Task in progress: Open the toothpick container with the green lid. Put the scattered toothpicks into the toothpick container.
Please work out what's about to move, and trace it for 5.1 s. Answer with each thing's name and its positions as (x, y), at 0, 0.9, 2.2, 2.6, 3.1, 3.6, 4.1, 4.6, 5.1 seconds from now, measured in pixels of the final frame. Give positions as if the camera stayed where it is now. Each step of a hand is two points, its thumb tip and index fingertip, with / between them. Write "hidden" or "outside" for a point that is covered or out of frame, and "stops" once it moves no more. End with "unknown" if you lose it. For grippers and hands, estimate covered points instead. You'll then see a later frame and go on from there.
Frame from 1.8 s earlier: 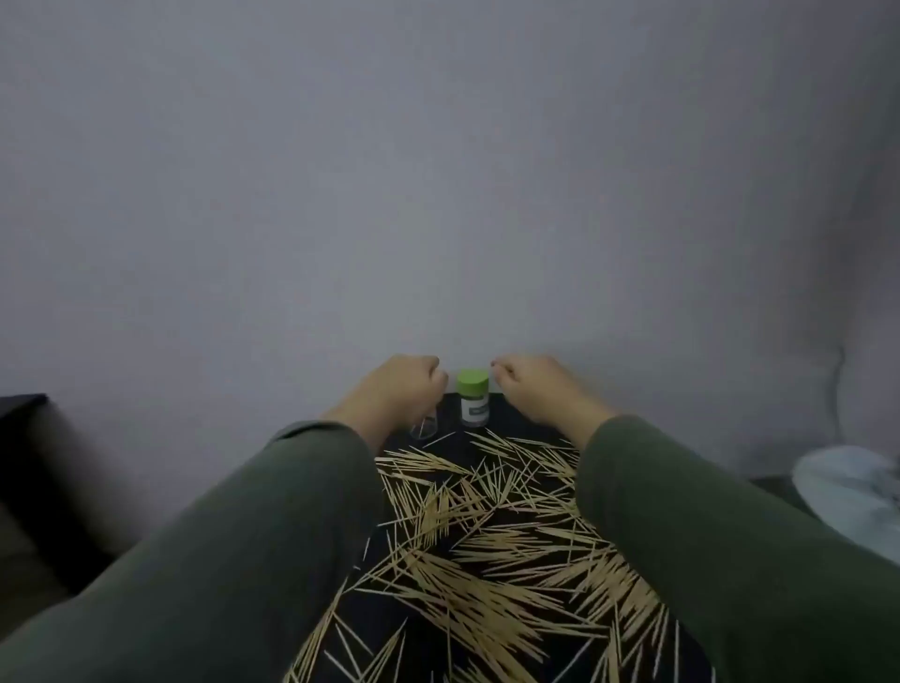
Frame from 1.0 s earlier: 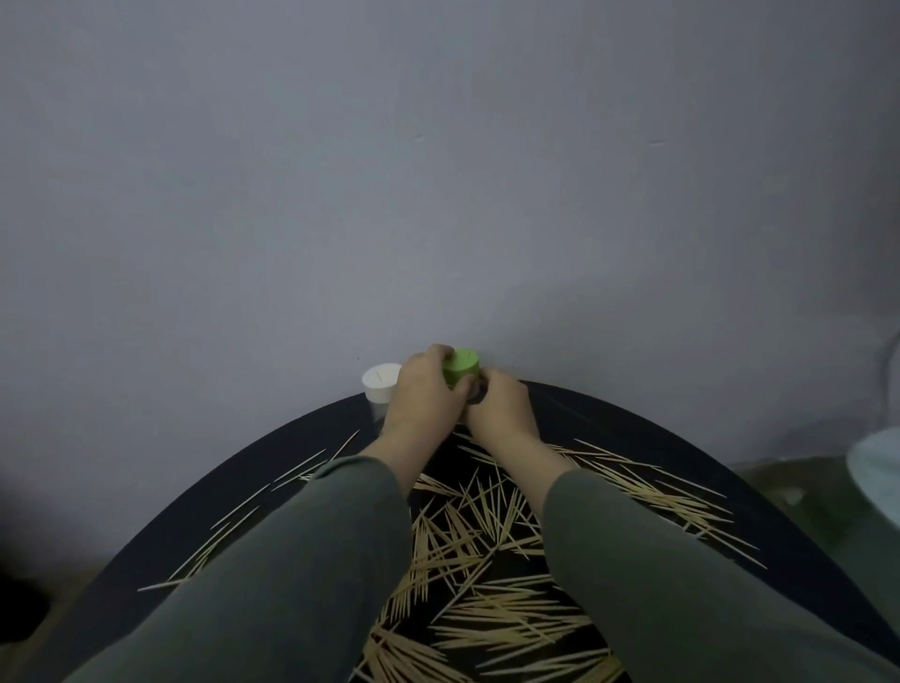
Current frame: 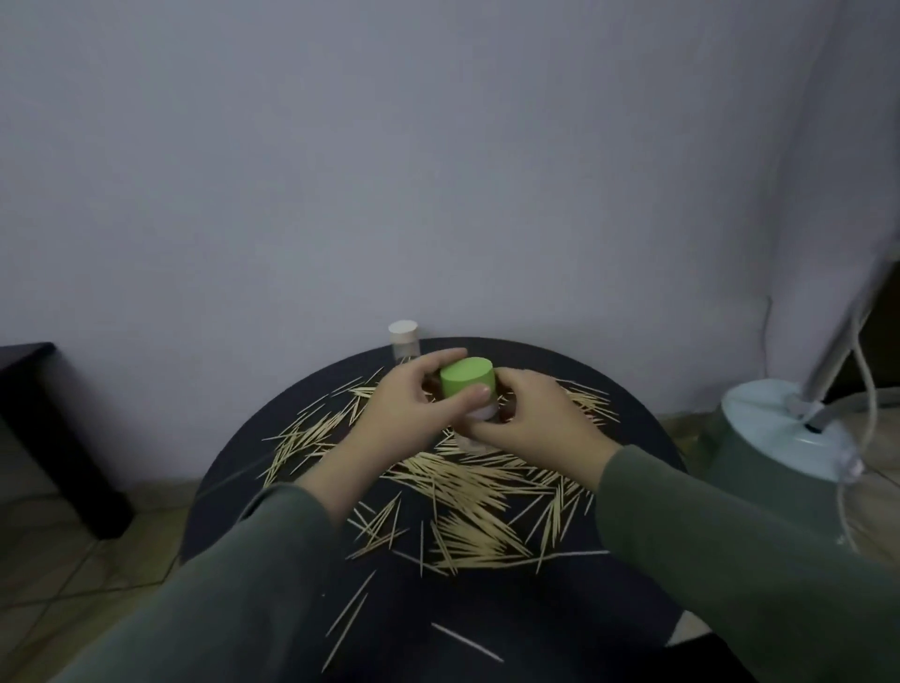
green round lid: (467, 377) (491, 467) (516, 606) stops
clear plastic toothpick container: (482, 410) (556, 543) (577, 578) stops
left hand: (486, 389)/(471, 348) (515, 487)/(512, 442) (460, 609)/(455, 605) (464, 544)/(452, 539) (357, 619)/(338, 589) (421, 533)/(421, 521) (489, 524)/(489, 513) (502, 494)/(498, 482) (597, 618)/(594, 529)
right hand: (452, 419)/(462, 390) (553, 560)/(522, 490) (560, 540)/(544, 530) (529, 530)/(524, 516) (528, 557)/(521, 535) (516, 515)/(513, 504) (625, 540)/(608, 517) (561, 503)/(550, 483) (557, 496)/(548, 485)

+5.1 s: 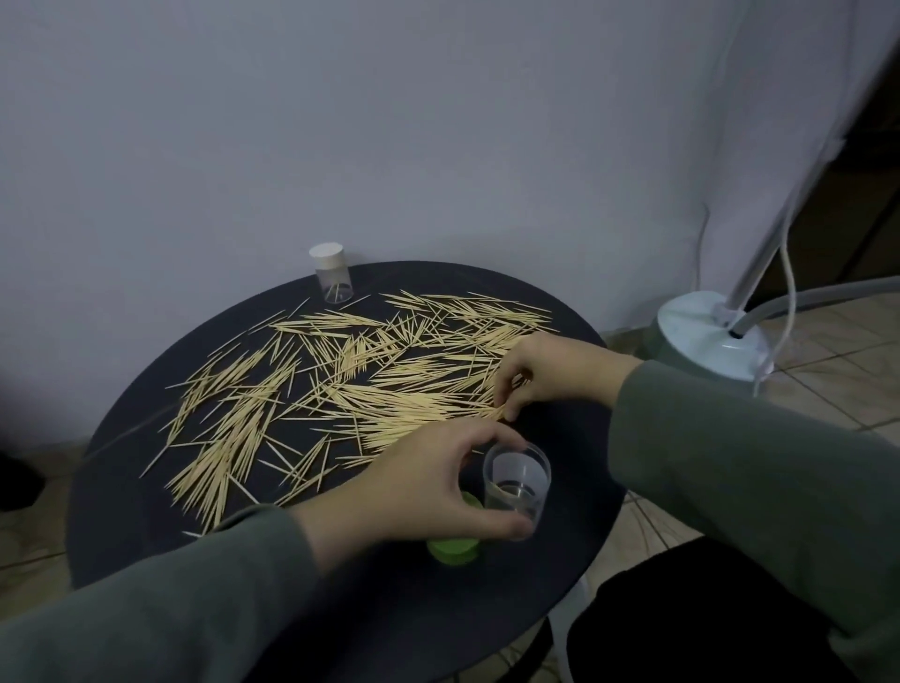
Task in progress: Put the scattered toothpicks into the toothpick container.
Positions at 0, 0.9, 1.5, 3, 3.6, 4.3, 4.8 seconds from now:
clear plastic toothpick container: (515, 489) (510, 467) stops
small bunch of toothpicks: hidden hidden hidden (443, 313) (491, 403) (509, 473) hidden
small bunch of toothpicks: hidden hidden hidden (502, 313) (518, 404) (516, 473) hidden
left hand: (536, 532)/(534, 445) (457, 422)/(448, 402) (436, 390)/(425, 392) (441, 309)/(456, 312) (489, 404)/(499, 403) (506, 423)/(508, 405) (482, 427)/(488, 413)
right hand: (499, 416)/(489, 406) (487, 392)/(477, 385) (467, 380)/(463, 380) (496, 306)/(485, 306) (516, 412)/(503, 403) (514, 413)/(495, 407) (546, 396)/(517, 385)

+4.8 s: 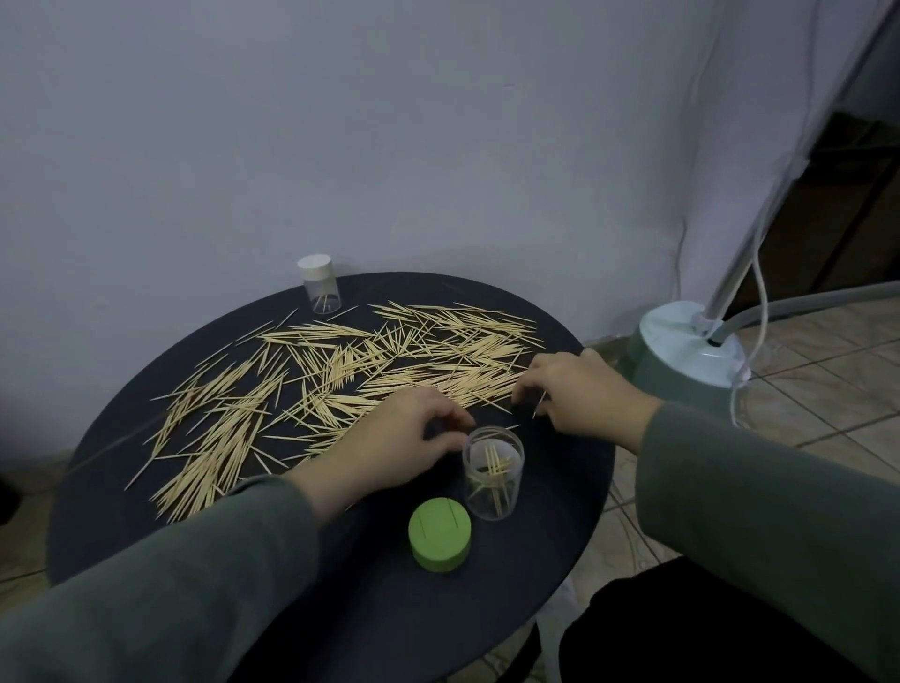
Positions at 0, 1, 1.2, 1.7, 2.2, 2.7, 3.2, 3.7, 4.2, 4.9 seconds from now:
clear plastic toothpick container: (492, 473) (492, 473) (492, 473) (492, 473) (492, 473) (492, 473) (492, 473) (492, 473) (493, 475) (490, 443)
small bunch of toothpicks: hidden hidden hidden hidden hidden hidden (441, 374) (472, 410) hidden hidden
small bunch of toothpicks: hidden hidden hidden hidden hidden hidden (495, 358) (487, 410) hidden hidden
left hand: (467, 435)/(473, 421) (456, 393)/(451, 382) (456, 392)/(452, 384) (455, 388)/(446, 390) (447, 388)/(437, 387) (438, 379)/(432, 379) (456, 355)/(458, 357) (471, 391)/(476, 388) (480, 437)/(486, 424) (431, 406)/(427, 385)
right hand: (530, 404)/(502, 393) (485, 400)/(485, 375) (494, 396)/(489, 382) (498, 386)/(493, 380) (484, 377)/(481, 374) (486, 369)/(484, 368) (477, 354)/(476, 355) (487, 402)/(475, 403) (516, 463)/(474, 412) (491, 379)/(481, 372)

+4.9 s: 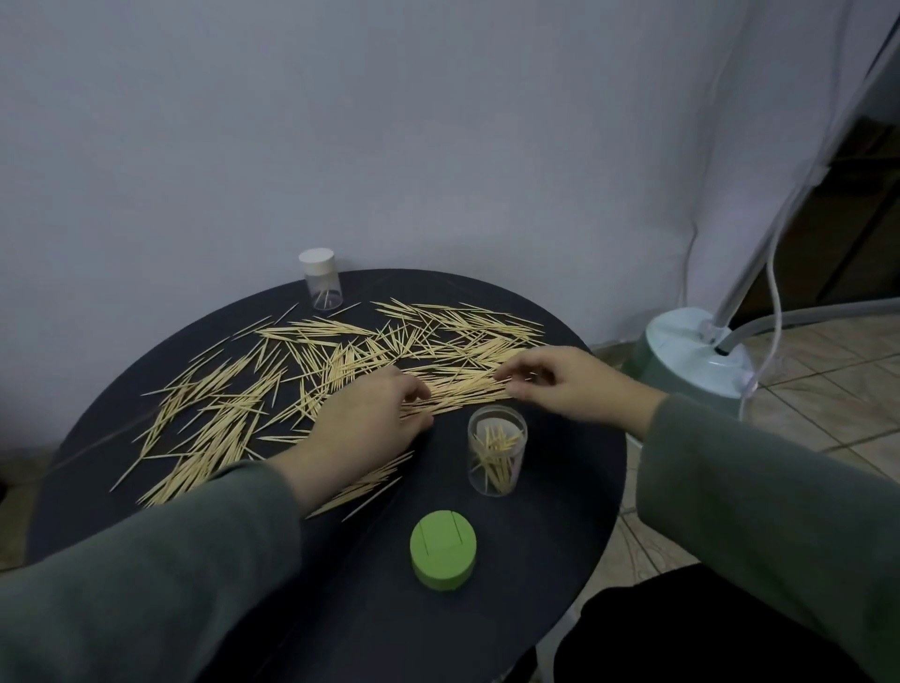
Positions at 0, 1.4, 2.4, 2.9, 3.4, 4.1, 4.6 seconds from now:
small bunch of toothpicks: hidden (451, 341) (483, 401) hidden hidden hidden hidden
small bunch of toothpicks: hidden (495, 328) (503, 407) hidden hidden hidden hidden
small bunch of toothpicks: hidden hidden hidden hidden hidden (499, 337) (492, 393)
left hand: (435, 410)/(431, 389) (450, 343)/(457, 341) (479, 393)/(489, 385) (443, 407)/(439, 379) (442, 391)/(439, 382) (452, 342)/(463, 333) (480, 374)/(488, 364)
right hand: (499, 385)/(489, 377) (491, 341)/(483, 341) (509, 406)/(489, 401) (501, 397)/(489, 373) (476, 380)/(474, 376) (490, 340)/(483, 337) (492, 394)/(476, 393)

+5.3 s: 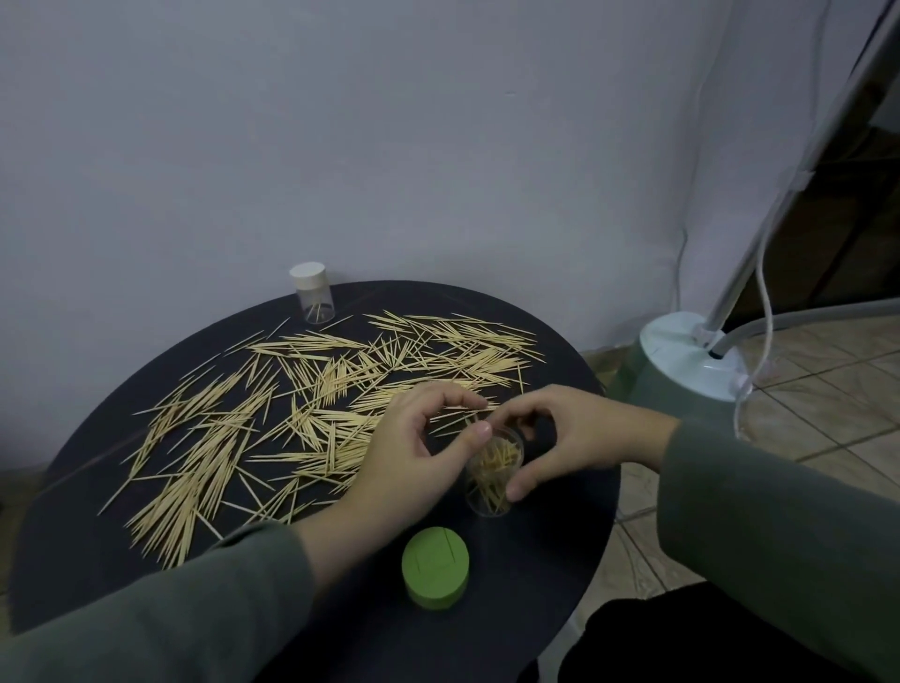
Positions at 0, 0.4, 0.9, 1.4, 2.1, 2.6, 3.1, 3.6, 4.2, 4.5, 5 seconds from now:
small bunch of toothpicks: hidden hidden hidden hidden (438, 394) (438, 392) (443, 371) (452, 359) (473, 360) (481, 383) (477, 391)
left hand: (486, 422)/(491, 400) (465, 450)/(481, 405) (465, 441)/(500, 408) (455, 414)/(442, 369) (428, 385)/(430, 378) (418, 380)/(416, 372) (415, 366)/(412, 363) (421, 352)/(422, 355) (463, 368)/(474, 359) (475, 399)/(479, 393) (470, 396)/(472, 387)
right hand: (504, 492)/(474, 433) (491, 470)/(470, 419) (509, 479)/(470, 414) (482, 400)/(471, 364) (448, 384)/(440, 380) (460, 374)/(454, 365) (467, 360)/(465, 352) (469, 353)/(470, 360) (482, 369)/(467, 369) (484, 395)/(473, 398) (482, 389)/(463, 387)

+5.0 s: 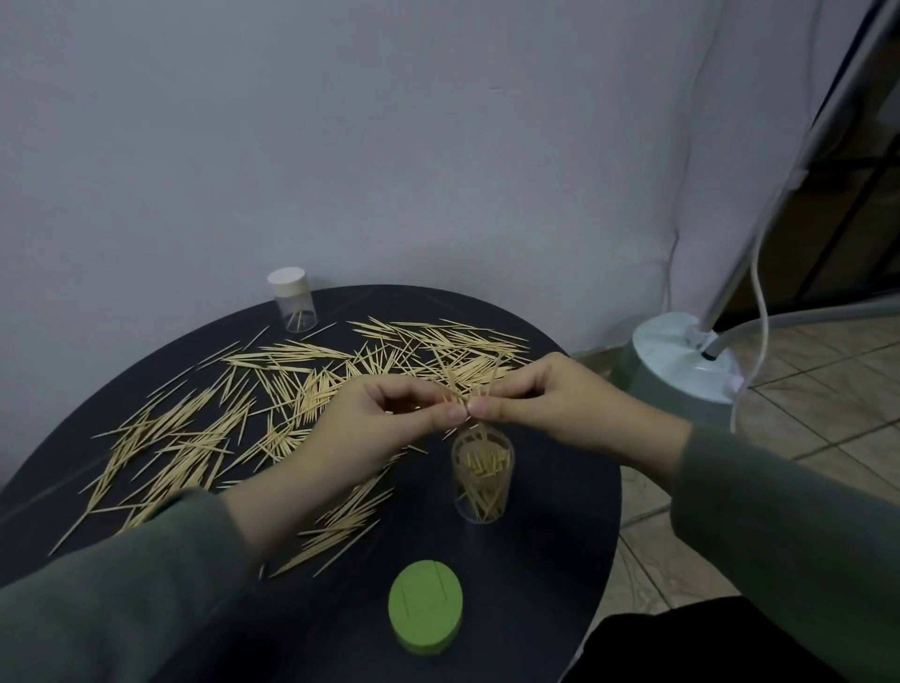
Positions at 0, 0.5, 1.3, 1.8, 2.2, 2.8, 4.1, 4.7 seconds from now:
small bunch of toothpicks: (468, 411) (472, 440) (479, 464) hidden hidden hidden hidden hidden
small bunch of toothpicks: hidden hidden hidden hidden hidden hidden (427, 414) (432, 382)
left hand: (461, 417)/(462, 406) (475, 445)/(476, 411) (450, 449)/(463, 391) (482, 465)/(499, 415) (484, 454)/(486, 447) (445, 380)/(461, 381) (412, 404)/(405, 398) (411, 381)/(408, 383)
right hand: (473, 411)/(453, 406) (471, 435)/(460, 429) (488, 482)/(459, 429) (486, 483)/(472, 438) (484, 485)/(463, 432) (503, 476)/(466, 423) (440, 399)/(434, 394) (448, 379)/(446, 369)

